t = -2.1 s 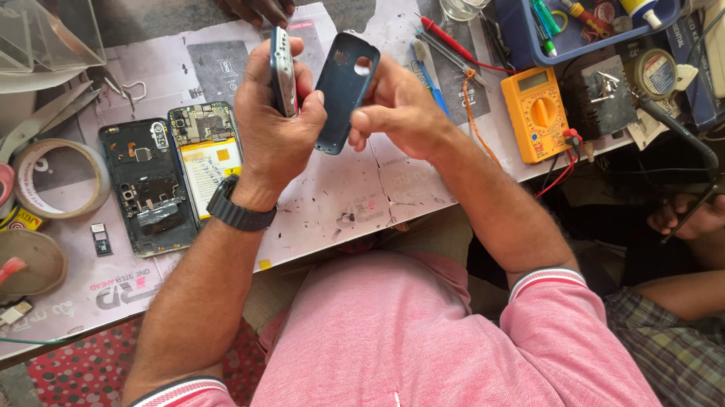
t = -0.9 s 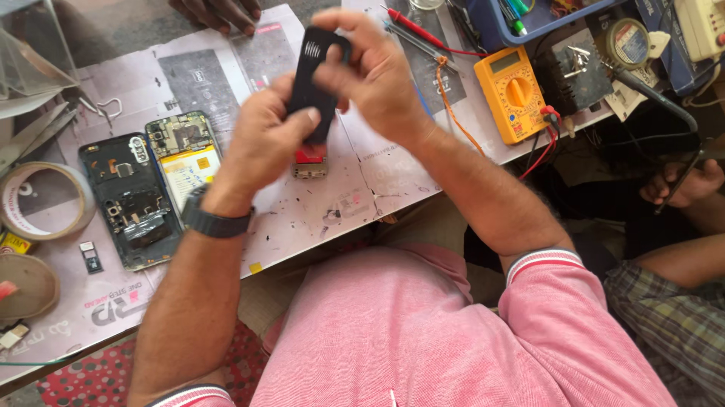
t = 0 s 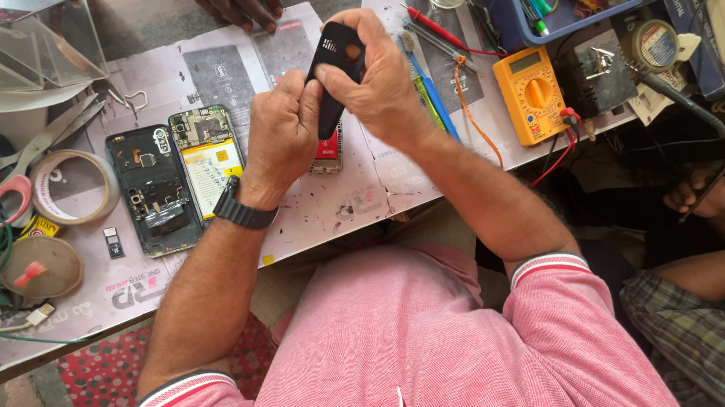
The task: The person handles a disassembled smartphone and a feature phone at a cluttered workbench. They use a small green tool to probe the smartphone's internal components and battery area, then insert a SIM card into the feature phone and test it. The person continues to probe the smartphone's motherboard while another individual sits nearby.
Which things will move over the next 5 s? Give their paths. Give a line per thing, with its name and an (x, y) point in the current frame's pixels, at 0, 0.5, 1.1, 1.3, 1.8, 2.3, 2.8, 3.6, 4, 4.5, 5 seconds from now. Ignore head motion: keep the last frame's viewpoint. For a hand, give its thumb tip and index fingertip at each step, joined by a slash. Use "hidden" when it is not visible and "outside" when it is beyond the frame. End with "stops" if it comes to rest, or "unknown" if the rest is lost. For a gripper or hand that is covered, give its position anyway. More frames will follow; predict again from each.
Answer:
keypad phone with red battery: (327, 139) (327, 139) (326, 124) (329, 119) (261, 68) (276, 63) (274, 63) (299, 78) (295, 64) (297, 67) (286, 76)
dark blue keypad phone back cover: (334, 79) (315, 57) (390, 37) (378, 39) (299, 61) (290, 63) (286, 62) (303, 77) (297, 56) (298, 65) hidden
left hand: (320, 78)/(312, 95) (303, 71)/(304, 74) (345, 130)/(293, 81) (351, 136)/(317, 111) (185, 54)/(265, 20) (231, 52)/(284, 30) (271, 56)/(277, 26) (279, 80)/(268, 72) (229, 58)/(252, 36) (289, 80)/(274, 58) (245, 48)/(257, 42)
right hand: (323, 64)/(331, 39) (322, 82)/(325, 28) (412, 1)/(384, 15) (396, 6)/(363, 21) (300, 103)/(308, 40) (285, 102)/(300, 45) (281, 101)/(293, 45) (335, 76)/(324, 52) (324, 84)/(308, 48) (340, 70)/(311, 60) (316, 128)/(313, 56)

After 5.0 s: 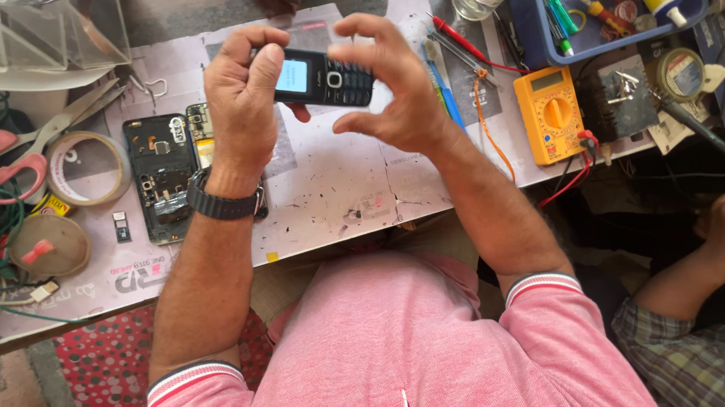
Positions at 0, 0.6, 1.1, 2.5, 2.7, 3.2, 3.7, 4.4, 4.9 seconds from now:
keypad phone with red battery: (315, 78) (313, 64) (322, 76) (326, 50) (327, 55) (330, 67) (317, 57) (347, 29) outside
left hand: (275, 46)/(286, 40) (290, 84)/(299, 38) (326, 91)/(317, 67) (312, 61)/(310, 24) (316, 64)/(315, 22) (315, 68)/(319, 33) (302, 58)/(304, 29) (297, 48)/(280, 16) (272, 35)/(268, 17)
right hand: (337, 130)/(344, 61) (342, 102)/(349, 56) (359, 93)/(346, 63) (358, 81)/(330, 71) (355, 85)/(329, 77) (350, 79)/(328, 80) (352, 84)/(321, 67) (361, 53)/(345, 42) (321, 92)/(314, 63)

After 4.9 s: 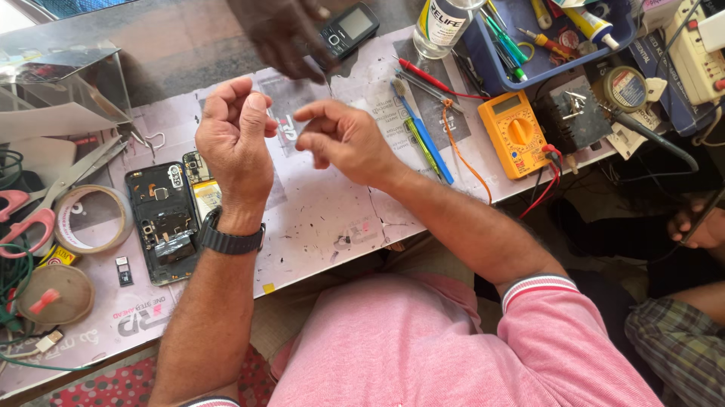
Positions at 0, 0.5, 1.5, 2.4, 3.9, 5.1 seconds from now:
left hand: (255, 97)/(251, 83) (263, 108)/(252, 96) (316, 234)/(309, 224) (317, 232)/(308, 219) (294, 239)/(277, 225) (292, 232)/(276, 223)
right hand: (302, 139)/(294, 116) (292, 157)/(298, 146) (418, 168)/(423, 143) (332, 190)/(338, 184) (667, 249)/(654, 244) (304, 238)/(309, 218)

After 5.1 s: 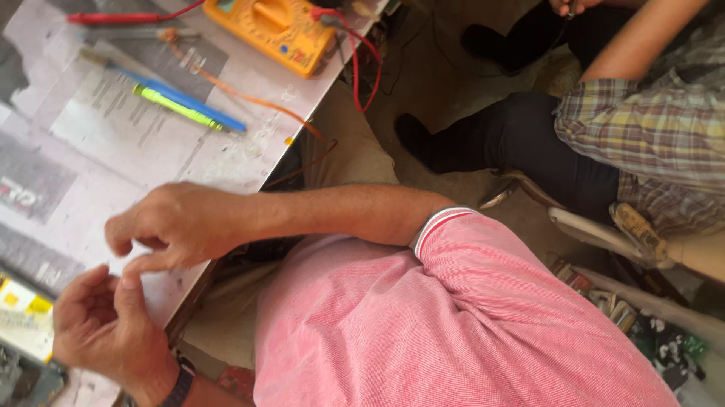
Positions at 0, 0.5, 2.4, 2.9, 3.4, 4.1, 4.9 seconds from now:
opened smartphone with yellow-edged battery: (20, 322) (20, 322) (20, 322) (24, 297) (21, 296) (8, 307) (17, 279)
small green screwdriver: (181, 110) (181, 110) (181, 110) (187, 116) (99, 211) (99, 227) (38, 293)
left hand: (132, 269)/(105, 273) (140, 247)/(115, 247) (170, 277)/(100, 271) (174, 270)/(120, 254) (174, 269)/(128, 261) (169, 273)/(115, 258) (172, 264)/(121, 254)
right hand: (133, 277)/(128, 251) (147, 230)/(143, 215) (116, 154)/(123, 130) (214, 108)/(223, 102) (127, 185)/(127, 183) (152, 209)/(90, 180) (115, 258)/(60, 257)

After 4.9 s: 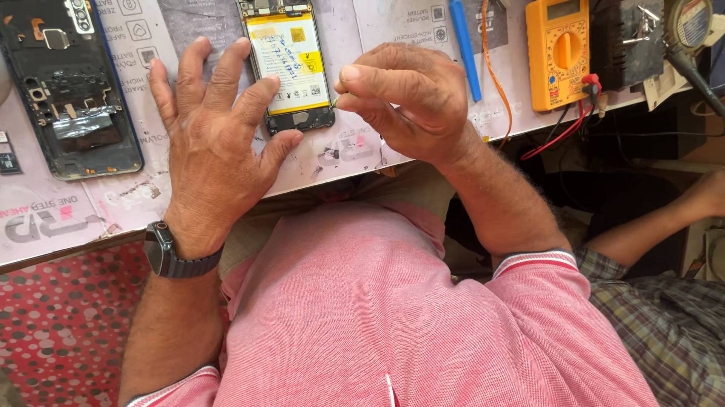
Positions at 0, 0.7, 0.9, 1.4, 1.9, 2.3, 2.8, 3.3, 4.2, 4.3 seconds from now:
opened smartphone with yellow-edged battery: (287, 52) (292, 52) (293, 53) (294, 56) (295, 56) (295, 57) (294, 59) (300, 49) (316, 43) (318, 43)
small green screwdriver: (343, 95) (349, 99) (347, 100) (348, 101) (348, 102) (351, 98) (345, 104) (351, 99) (365, 94) (372, 79)
left hand: (299, 138)/(274, 91) (295, 139)/(274, 90) (297, 140)/(275, 91) (300, 138)/(277, 87) (296, 139)/(274, 89) (296, 140)/(276, 89) (300, 138)/(277, 85) (323, 103)/(334, 90) (321, 101)/(328, 101) (321, 101)/(332, 96)
right hand: (336, 106)/(348, 73) (343, 108)/(348, 81) (346, 108)/(345, 80) (343, 104)/(346, 78) (347, 108)/(349, 78) (347, 103)/(350, 70) (344, 105)/(345, 77) (346, 105)/(353, 68) (358, 90)/(369, 61) (375, 70)/(384, 45)

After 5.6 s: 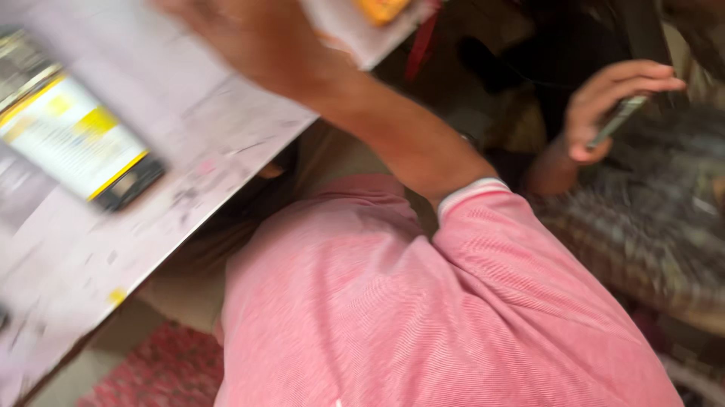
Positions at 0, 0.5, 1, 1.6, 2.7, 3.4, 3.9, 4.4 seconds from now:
opened smartphone with yellow-edged battery: (66, 127) (66, 127) (30, 79) (36, 93) stops
small black keypad phone: hidden outside outside (231, 20) (269, 29) (269, 44) (255, 55) (255, 55)
black phone battery: hidden hidden hidden (228, 1) (266, 41) (245, 74) outside hidden

